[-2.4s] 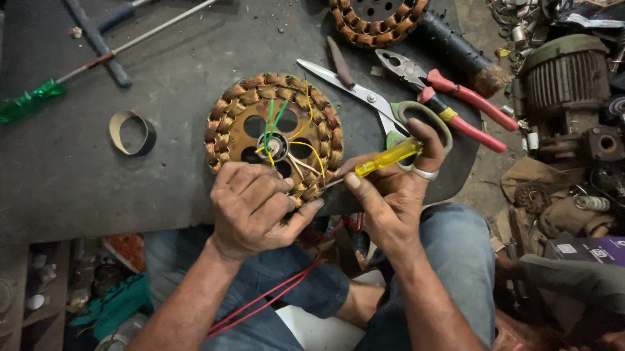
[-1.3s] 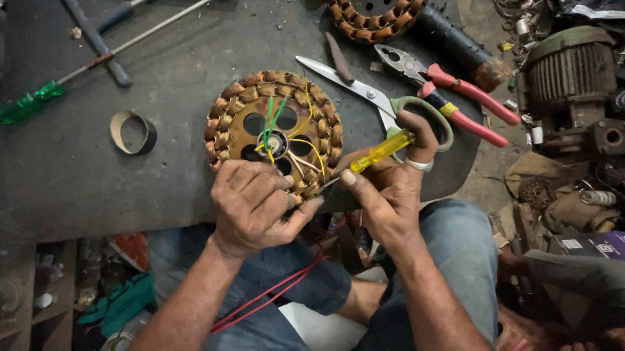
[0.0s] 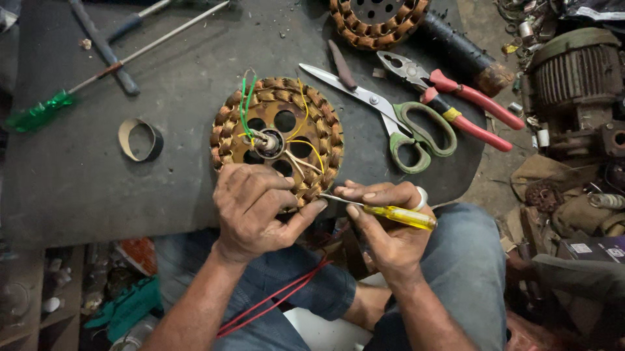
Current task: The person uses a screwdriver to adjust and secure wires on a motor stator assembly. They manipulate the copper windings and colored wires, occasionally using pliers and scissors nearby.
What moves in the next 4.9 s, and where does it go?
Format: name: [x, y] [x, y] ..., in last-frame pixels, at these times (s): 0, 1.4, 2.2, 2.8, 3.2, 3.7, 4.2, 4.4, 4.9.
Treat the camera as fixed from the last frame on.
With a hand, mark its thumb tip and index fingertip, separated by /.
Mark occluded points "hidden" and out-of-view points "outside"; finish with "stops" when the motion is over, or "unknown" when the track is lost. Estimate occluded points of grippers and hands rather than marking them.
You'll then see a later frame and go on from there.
yellow-handled screwdriver: [380, 211] [378, 211] [380, 209] [373, 205] [374, 203] [397, 197] [381, 202] stops
left hand: [322, 204]/[291, 208] [323, 205]/[294, 202] [321, 203]/[323, 186] [321, 201]/[318, 182] [320, 201]/[319, 179] [324, 200]/[296, 174] [324, 200]/[290, 187] [322, 198]/[304, 186] [320, 202]/[325, 186]
right hand: [353, 206]/[369, 200] [352, 209]/[369, 201] [352, 210]/[367, 199] [351, 202]/[368, 191] [354, 202]/[370, 191] [372, 195]/[389, 185] [356, 201]/[376, 193] stops

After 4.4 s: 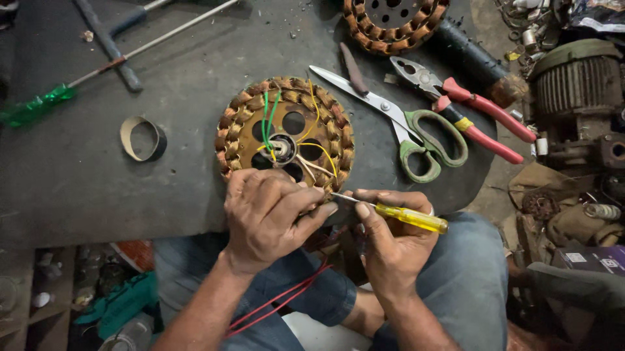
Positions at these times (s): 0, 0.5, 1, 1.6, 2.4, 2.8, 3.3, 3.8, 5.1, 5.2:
yellow-handled screwdriver: [390, 211] [390, 213] [388, 216] [390, 212] [388, 213] [387, 212] [387, 214] [382, 220] stops
left hand: [333, 206]/[316, 193] [330, 209]/[337, 194] [334, 212]/[329, 204] [333, 209]/[336, 192] [335, 209]/[309, 206] [335, 208]/[317, 198] [332, 206]/[334, 190] [331, 209]/[340, 191] [329, 211]/[340, 201] [330, 209]/[337, 198]
right hand: [365, 207]/[386, 199] [365, 211]/[386, 202] [363, 214]/[384, 206] [368, 210]/[386, 203] [365, 211]/[383, 202] [364, 209]/[383, 201] [362, 211]/[384, 203] [362, 209]/[381, 205] [358, 212]/[375, 209] [358, 211]/[376, 206]

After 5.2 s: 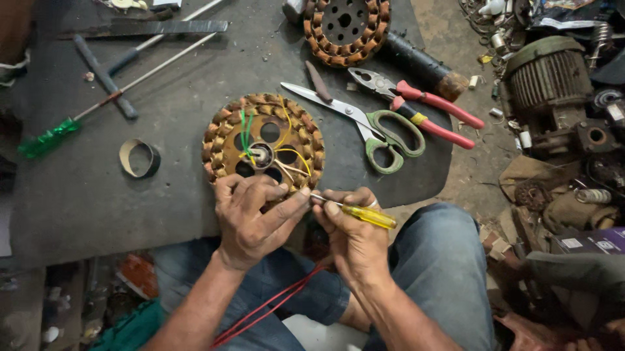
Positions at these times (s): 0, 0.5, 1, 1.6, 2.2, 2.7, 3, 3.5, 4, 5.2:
yellow-handled screwdriver: [355, 212] [363, 201] [355, 213] [352, 209] [355, 205] [355, 206] [355, 203] [355, 203] [358, 199] [336, 222]
left hand: [305, 204]/[307, 191] [312, 202]/[277, 194] [310, 203]/[269, 189] [311, 203]/[273, 186] [311, 201]/[301, 183] [312, 201]/[295, 189] [311, 199]/[294, 190] [311, 199]/[294, 189] [311, 200]/[295, 188] [304, 201]/[293, 194]
right hand: [333, 205]/[349, 200] [348, 204]/[365, 193] [334, 210]/[346, 202] [334, 209]/[345, 202] [340, 209]/[353, 199] [340, 209]/[355, 199] [341, 209]/[354, 198] [344, 205]/[353, 195] [350, 200]/[355, 187] [327, 217]/[315, 186]

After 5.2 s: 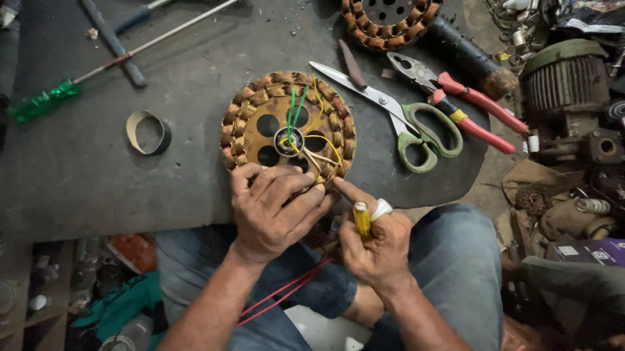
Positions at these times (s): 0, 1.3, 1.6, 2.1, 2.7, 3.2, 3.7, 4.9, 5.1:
yellow-handled screwdriver: [362, 222] [410, 214] [386, 227] [380, 224] [377, 226] [377, 225] [374, 225] [385, 221] [389, 221]
left hand: [329, 197]/[319, 190] [334, 196]/[319, 193] [332, 196]/[321, 192] [336, 197]/[321, 192] [336, 196]/[323, 190] [335, 195]/[320, 189] [335, 195]/[320, 190] [336, 195]/[322, 192] [336, 198]/[333, 186]
right hand: [351, 216]/[342, 183] [385, 211]/[384, 196] [363, 216]/[365, 205] [356, 212]/[360, 203] [355, 214]/[356, 206] [355, 213]/[357, 206] [350, 213]/[354, 206] [359, 214]/[364, 203] [370, 216]/[369, 206]

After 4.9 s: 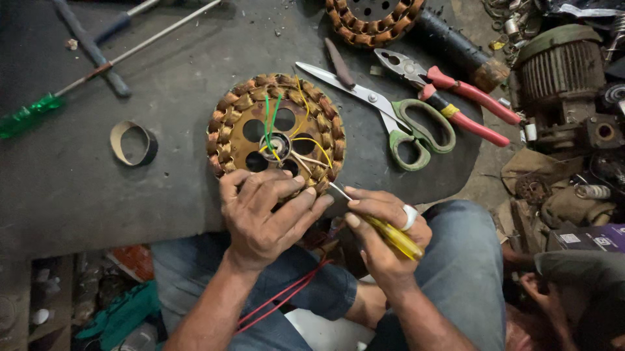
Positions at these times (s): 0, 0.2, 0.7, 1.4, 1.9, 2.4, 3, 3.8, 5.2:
yellow-handled screwdriver: [377, 223] [381, 223] [389, 224] [394, 219] [385, 213] [388, 210] [384, 214] [365, 235] [357, 236]
left hand: [326, 199]/[311, 197] [326, 202]/[322, 191] [325, 200]/[329, 184] [329, 198]/[309, 191] [326, 199]/[307, 200] [326, 203]/[327, 187] [327, 203]/[308, 197] [316, 198]/[289, 192] [317, 197]/[287, 195]
right hand: [351, 217]/[355, 206] [361, 219]/[359, 208] [370, 221]/[364, 211] [378, 217]/[383, 205] [366, 212]/[378, 201] [372, 212]/[384, 197] [366, 213]/[378, 203] [339, 230]/[349, 219] [331, 228]/[340, 220]

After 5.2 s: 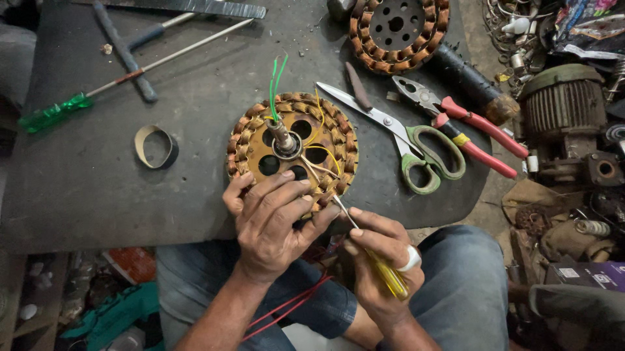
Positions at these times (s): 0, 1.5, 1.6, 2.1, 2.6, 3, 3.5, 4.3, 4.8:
yellow-handled screwdriver: [372, 252] [386, 243] [386, 244] [392, 245] [393, 236] [383, 243] [381, 242] [383, 239] [384, 236]
left hand: [335, 209]/[308, 205] [331, 213]/[314, 212] [332, 212]/[314, 211] [325, 219]/[336, 208] [327, 223]/[328, 218] [328, 224]/[311, 222] [329, 224]/[306, 219] [327, 222]/[303, 219] [327, 223]/[302, 224]
right hand: [346, 241]/[357, 234] [366, 234]/[374, 228] [366, 234]/[372, 227] [370, 233]/[375, 226] [372, 231]/[380, 221] [364, 240]/[368, 232] [360, 239]/[366, 230] stops

